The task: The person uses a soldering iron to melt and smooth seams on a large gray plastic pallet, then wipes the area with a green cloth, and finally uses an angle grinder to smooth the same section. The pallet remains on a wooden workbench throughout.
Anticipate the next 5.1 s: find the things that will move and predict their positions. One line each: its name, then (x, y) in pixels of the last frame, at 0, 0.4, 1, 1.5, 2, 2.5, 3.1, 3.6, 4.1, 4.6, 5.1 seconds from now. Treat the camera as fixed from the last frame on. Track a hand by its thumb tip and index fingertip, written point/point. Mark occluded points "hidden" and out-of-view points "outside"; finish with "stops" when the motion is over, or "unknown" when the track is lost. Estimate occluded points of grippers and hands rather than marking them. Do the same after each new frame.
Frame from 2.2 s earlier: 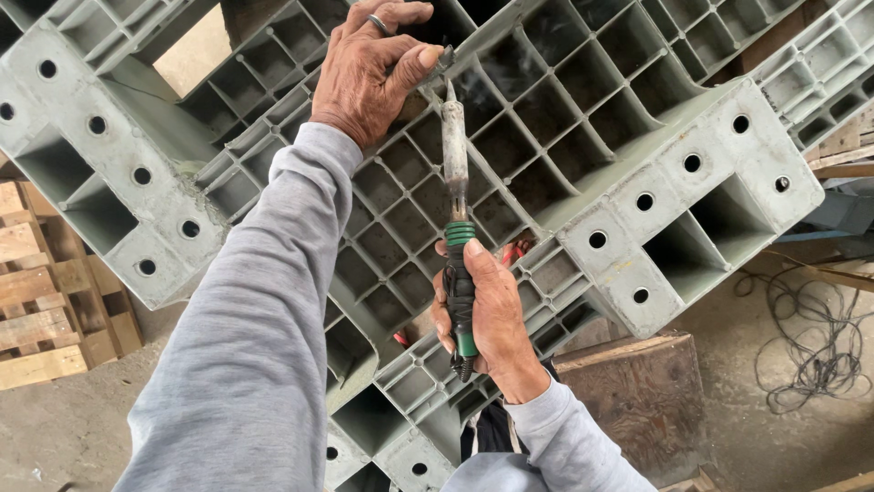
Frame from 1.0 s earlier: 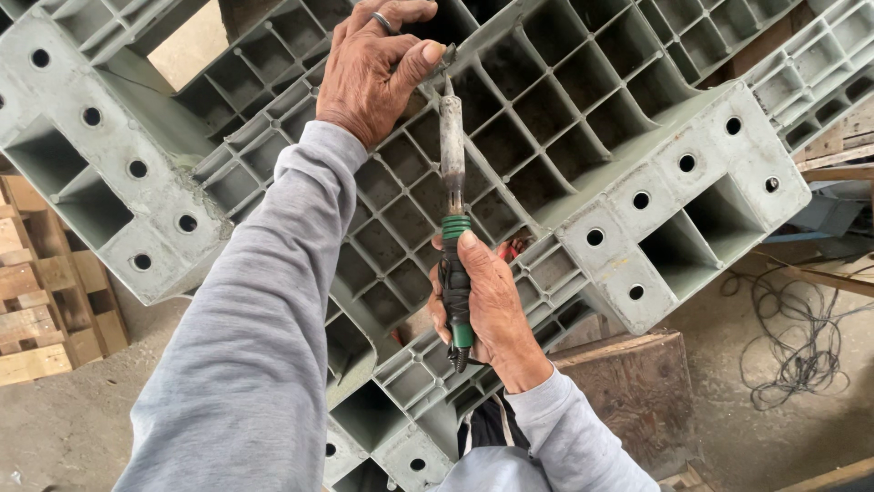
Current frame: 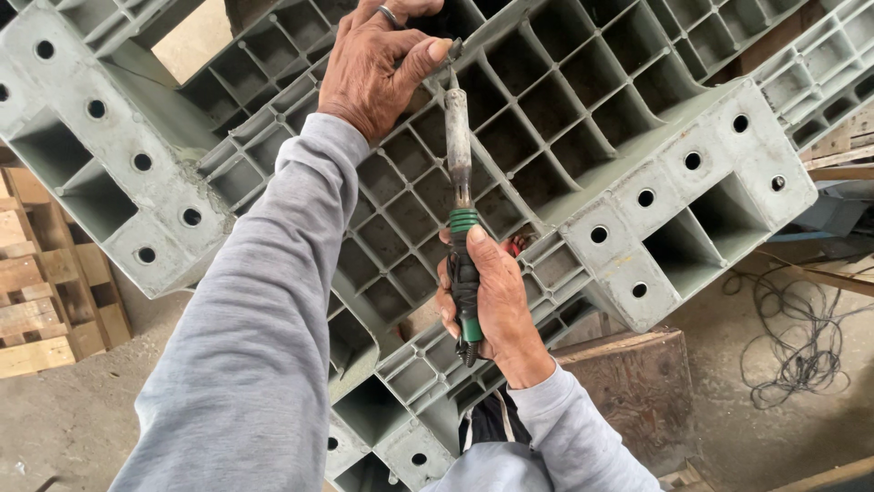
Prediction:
soldering iron with green and black handle: (463, 215) (467, 227) (460, 226) (447, 226) (444, 224) (447, 224) (477, 224) (500, 199) (523, 213) (495, 237) (433, 237)
left hand: (453, 45)/(446, 51) (450, 49)/(445, 52) (448, 50)/(443, 57) (450, 50)/(442, 50) (450, 49)/(443, 54) (452, 51)/(443, 63) (448, 27)/(439, 32) (439, 49)/(436, 52) (437, 46)/(434, 53) (440, 30)/(435, 41) (442, 29)/(434, 45)
right hand: (483, 229)/(442, 237) (488, 244)/(447, 250) (481, 241)/(440, 250) (464, 241)/(427, 251) (461, 239)/(423, 248) (464, 237)/(424, 248) (485, 247)/(460, 244) (506, 222)/(499, 232) (537, 239)/(528, 237) (515, 256)/(472, 251) (455, 255)/(409, 238)

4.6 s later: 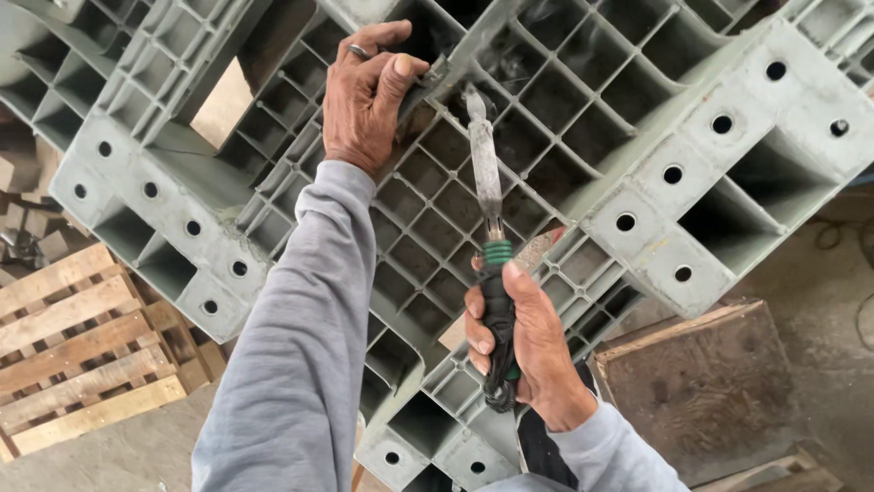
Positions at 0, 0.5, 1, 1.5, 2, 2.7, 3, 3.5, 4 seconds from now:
soldering iron with green and black handle: (497, 247) (434, 253) (405, 250) (405, 239) stops
right hand: (514, 266)/(478, 262) (452, 270)/(415, 256) (430, 268)/(380, 251) (422, 260)/(381, 243) (419, 254)/(379, 236) (420, 267)/(373, 248) (414, 268)/(370, 249) (415, 261)/(375, 242) (421, 259)/(373, 242)

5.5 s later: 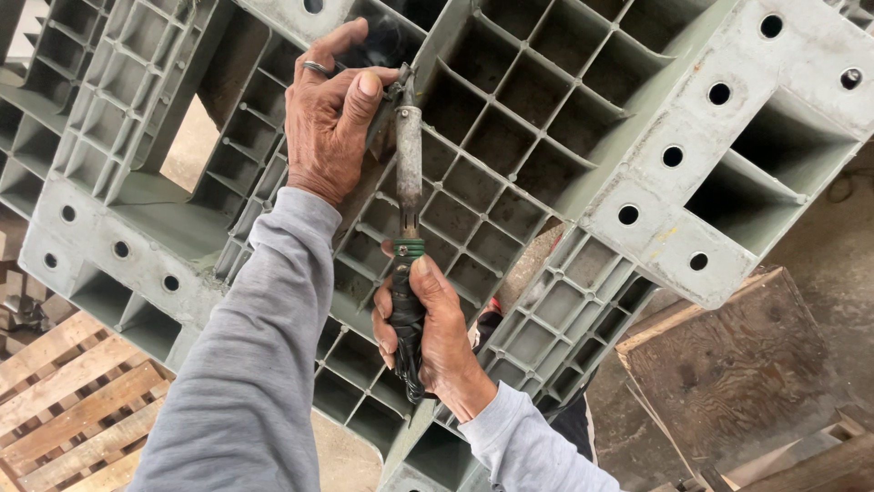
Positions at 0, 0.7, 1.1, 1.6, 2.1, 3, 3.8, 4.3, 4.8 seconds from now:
soldering iron with green and black handle: (408, 242) (409, 242) (407, 243) (409, 243) (409, 244) (411, 246) (417, 245) (433, 232) (432, 231)
right hand: (427, 259)/(384, 245) (421, 259)/(388, 246) (421, 260)/(386, 247) (424, 260)/(385, 249) (425, 261)/(386, 250) (433, 265)/(385, 257) (434, 264)/(395, 252) (434, 255)/(417, 242) (428, 260)/(416, 237)

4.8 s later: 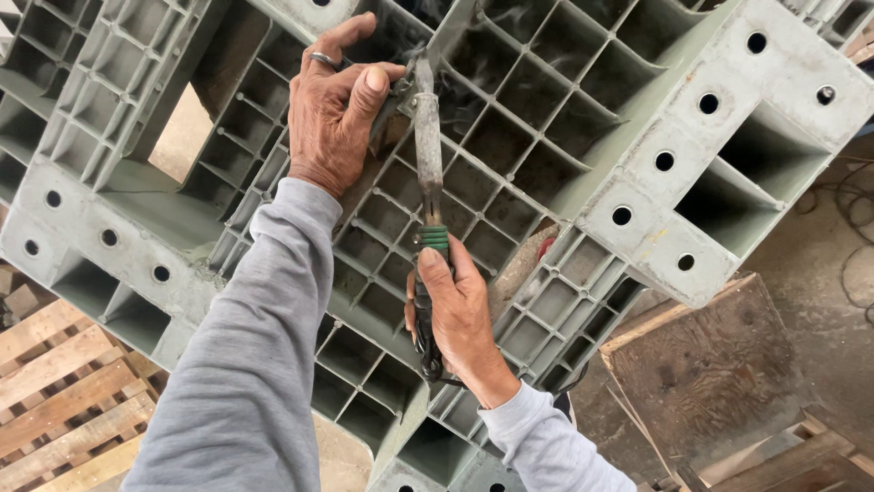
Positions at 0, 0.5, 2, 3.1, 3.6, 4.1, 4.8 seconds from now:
soldering iron with green and black handle: (433, 227) (426, 231) (412, 237) (518, 252) (722, 109) (647, 16) (634, 16)
left hand: (384, 78)/(400, 76) (383, 78)/(398, 76) (384, 79)/(400, 78) (384, 64)/(408, 66) (409, 81)/(427, 88) (412, 89)/(429, 102) (399, 83)/(414, 88)
right hand: (430, 254)/(416, 234) (425, 257)/(408, 240) (427, 253)/(389, 242) (539, 283)/(507, 266) (776, 145)/(725, 67) (710, 17)/outside (693, 2)/outside

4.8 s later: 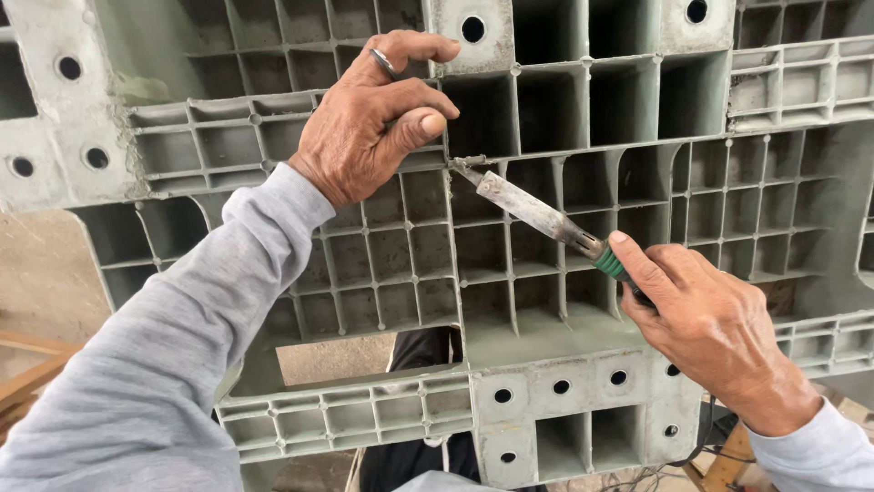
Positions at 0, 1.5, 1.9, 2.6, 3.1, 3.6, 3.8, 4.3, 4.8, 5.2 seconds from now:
soldering iron with green and black handle: (606, 257) (763, 169) (713, 166) (707, 163) (707, 155) (704, 156) (707, 145) (707, 147) (694, 134) (694, 116)
left hand: (444, 125)/(446, 120) (458, 80)/(442, 102) (488, 176)/(455, 101) (491, 186)/(484, 78) (489, 182)/(483, 75) (492, 184)/(487, 78) (493, 186)/(497, 91) (491, 192)/(492, 96) (485, 189)/(488, 95) (472, 194)/(484, 95)
right hand: (633, 286)/(616, 232) (812, 229)/(777, 142) (795, 193)/(720, 152) (803, 183)/(714, 151) (804, 165)/(713, 147) (808, 156)/(718, 144) (798, 151)/(710, 144) (798, 178)/(722, 139) (793, 141)/(710, 119) (772, 121)/(681, 74)

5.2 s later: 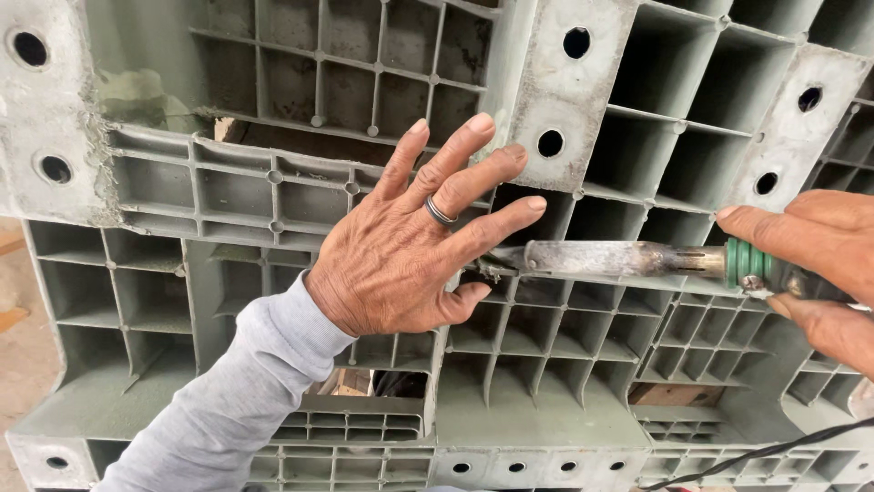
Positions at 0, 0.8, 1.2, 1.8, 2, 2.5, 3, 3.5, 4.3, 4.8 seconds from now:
soldering iron with green and black handle: (713, 261) (721, 308) (706, 313) (663, 305) (661, 292) (763, 359) (499, 445) (445, 430) (410, 429) (405, 438)
left hand: (477, 283)/(540, 209) (454, 216)/(488, 153) (454, 211)/(485, 143) (445, 188)/(469, 125) (440, 189)/(465, 122) (438, 177)/(472, 122) (503, 230)/(500, 222) (492, 209)/(489, 202) (485, 204)/(488, 190) (493, 214)/(490, 206)
right hand: (781, 303)/(718, 214) (771, 310)/(783, 309) (763, 305)/(759, 326) (686, 300)/(745, 359) (691, 284)/(742, 338) (736, 409)/(729, 389) outside/(495, 443) (418, 469)/(434, 431) (372, 476)/(379, 425) (370, 479)/(376, 431)

